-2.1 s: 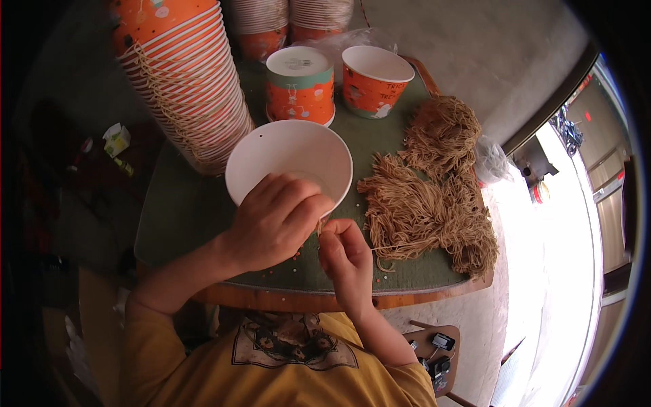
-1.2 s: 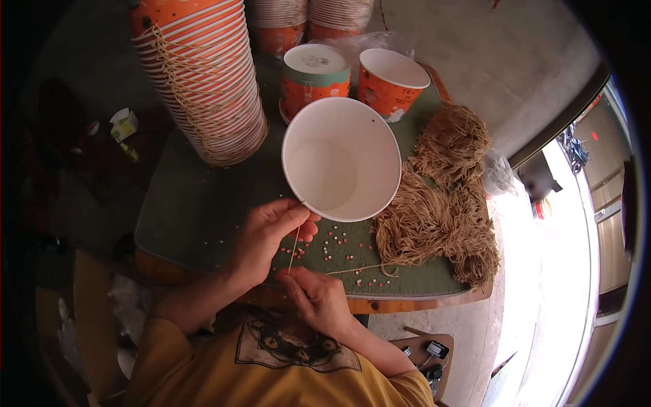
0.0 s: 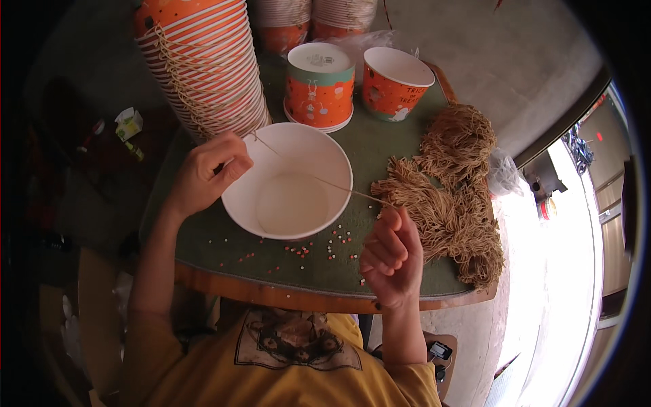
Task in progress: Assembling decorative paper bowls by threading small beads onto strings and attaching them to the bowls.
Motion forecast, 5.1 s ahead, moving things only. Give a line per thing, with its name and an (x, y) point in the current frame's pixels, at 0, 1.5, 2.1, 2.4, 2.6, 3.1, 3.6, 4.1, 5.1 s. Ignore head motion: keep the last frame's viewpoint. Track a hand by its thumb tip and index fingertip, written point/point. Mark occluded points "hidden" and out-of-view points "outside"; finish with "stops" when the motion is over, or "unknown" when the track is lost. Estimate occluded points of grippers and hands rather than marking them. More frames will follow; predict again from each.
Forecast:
piece of tan twine: (332, 184) (350, 185) (346, 181) (344, 178) (344, 177) (343, 178) (332, 175) (328, 171) (344, 200)
left hand: (247, 158)/(242, 157) (318, 269)/(312, 260) (301, 243)/(305, 225) (298, 237)/(304, 218) (298, 236)/(305, 217) (296, 231)/(305, 212) (309, 223)/(310, 219) (315, 219)/(311, 216) (325, 208)/(343, 196)
right hand: (407, 207)/(399, 225) (324, 270)/(327, 257) (335, 249)/(342, 252) (330, 240)/(337, 243) (330, 239)/(336, 242) (325, 231)/(331, 236) (322, 229)/(327, 234) (321, 228)/(326, 231) (338, 227)/(355, 209)

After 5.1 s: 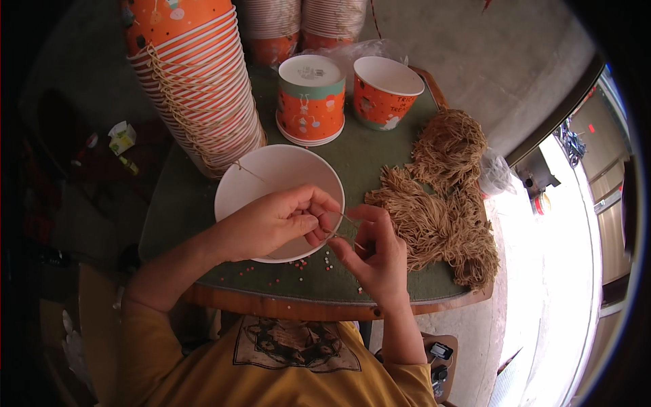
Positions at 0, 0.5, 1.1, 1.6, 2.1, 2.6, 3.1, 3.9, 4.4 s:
orange paper bowl with white inside: (279, 187) (279, 186) (280, 188) (284, 194) (284, 193) (280, 193) (286, 192) (290, 192) (290, 195)
piece of tan twine: (340, 214) (346, 211) (344, 212) (326, 205) (345, 212) (310, 196) (289, 189) (279, 187) (284, 189)
left hand: (322, 223)/(338, 210) (324, 233)/(336, 211) (328, 232)/(325, 230) (339, 242)/(340, 241) (344, 236)/(337, 240) (341, 236)/(338, 239) (337, 230)/(341, 229) (339, 235)/(343, 233) (344, 236)/(349, 235)
right hand: (335, 240)/(350, 221) (355, 231)/(362, 223) (358, 238)/(360, 230) (357, 207)/(350, 200) (349, 244)/(358, 234) (353, 244)/(365, 229) (366, 258)/(361, 259) (372, 235)/(355, 235) (361, 224)/(345, 223)

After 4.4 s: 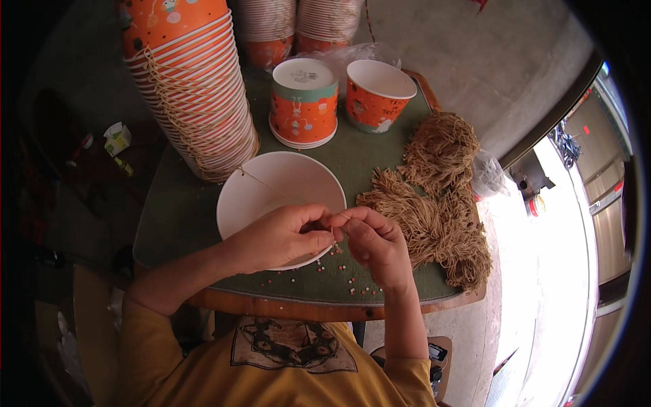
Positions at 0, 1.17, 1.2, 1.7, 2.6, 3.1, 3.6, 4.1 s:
left hand: (333, 237)/(339, 235) (338, 237)/(340, 236) (336, 236)/(339, 236) (332, 238)/(335, 233) (330, 242)/(344, 226) (321, 246)/(333, 236) (315, 247)/(324, 240) (315, 249)/(330, 237)
right hand: (350, 225)/(335, 223) (324, 259)/(337, 254) (324, 258)/(336, 254) (330, 258)/(334, 244) (336, 251)/(343, 245) (334, 252)/(342, 251) (327, 253)/(338, 250) (329, 249)/(339, 248)

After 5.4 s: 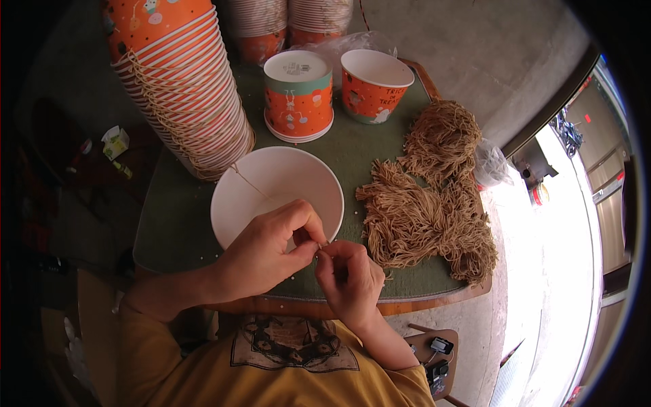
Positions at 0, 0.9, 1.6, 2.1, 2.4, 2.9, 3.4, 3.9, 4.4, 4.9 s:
piece of tan twine: (261, 193) (264, 194) (267, 194) (267, 194) (268, 196) (267, 194) (266, 196) (271, 190) (287, 224) (280, 222)
left hand: (313, 245)/(312, 237) (319, 246)/(322, 215) (319, 247)/(332, 226) (321, 247)/(327, 222) (318, 248)/(329, 227) (321, 253)/(333, 234) (322, 243)/(328, 236) (300, 240)/(315, 230) (286, 280)/(291, 272) (294, 272)/(302, 271)
right hand: (320, 254)/(332, 248) (327, 249)/(339, 243) (332, 250)/(339, 245) (334, 250)/(334, 249) (338, 250)/(336, 248) (341, 244)/(340, 245) (342, 247)/(342, 251) (324, 266)/(332, 265) (307, 289)/(313, 280) (297, 295)/(297, 287)

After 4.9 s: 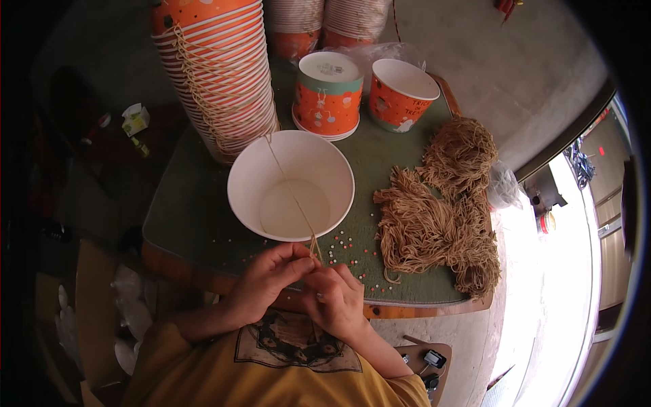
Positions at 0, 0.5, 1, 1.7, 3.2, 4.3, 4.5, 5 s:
orange paper bowl with white inside: (291, 186) (324, 179) (332, 178) hidden outside stops
piece of tan twine: (302, 212) (323, 225) (339, 188) (339, 188) (339, 188) hidden hidden hidden
orange paper bowl with white inside: (328, 94) (328, 94) (328, 94) (328, 94) (327, 95) (394, 126) (407, 99) (374, 144)
short stack of orange paper bowls: hidden hidden hidden (301, 131) (301, 131) (338, 133) (329, 108) (321, 94)
left hand: (309, 262)/(315, 263) (291, 228)/(298, 229) (287, 228)/(291, 221) unknown
right hand: (307, 286)/(311, 277) (293, 289)/(295, 284) (347, 236)/(354, 216) unknown

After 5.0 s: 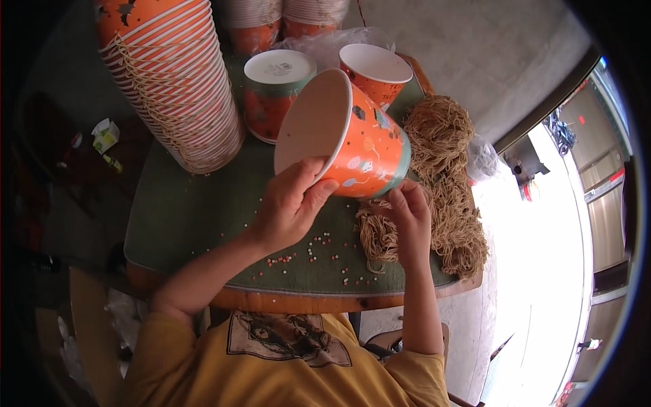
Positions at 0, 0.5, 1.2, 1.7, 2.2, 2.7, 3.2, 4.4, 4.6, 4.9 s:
orange paper bowl with white inside: (343, 134) (279, 169) (279, 173) (279, 173) (280, 169) (259, 173) (256, 172) (262, 171) stops
piece of tan twine: hidden hidden (307, 263) (307, 266) (322, 245) (318, 230) (292, 225) (295, 213) (295, 212) (296, 208)
left hand: (332, 191)/(332, 159) (290, 231)/(302, 204) (276, 270)/(277, 267) (292, 271)/(294, 266) (304, 232)/(309, 205) (253, 217)/(264, 201) (247, 220)/(266, 196) (267, 231)/(287, 202) (272, 234)/(295, 200) (284, 226)/(301, 201)
right hand: (395, 194)/(394, 191) (390, 251)/(389, 245) (343, 258)/(342, 256) (308, 274)/(308, 260) (324, 252)/(325, 253) (320, 237)/(323, 238) (297, 235)/(300, 234) (296, 221)/(303, 217) stops

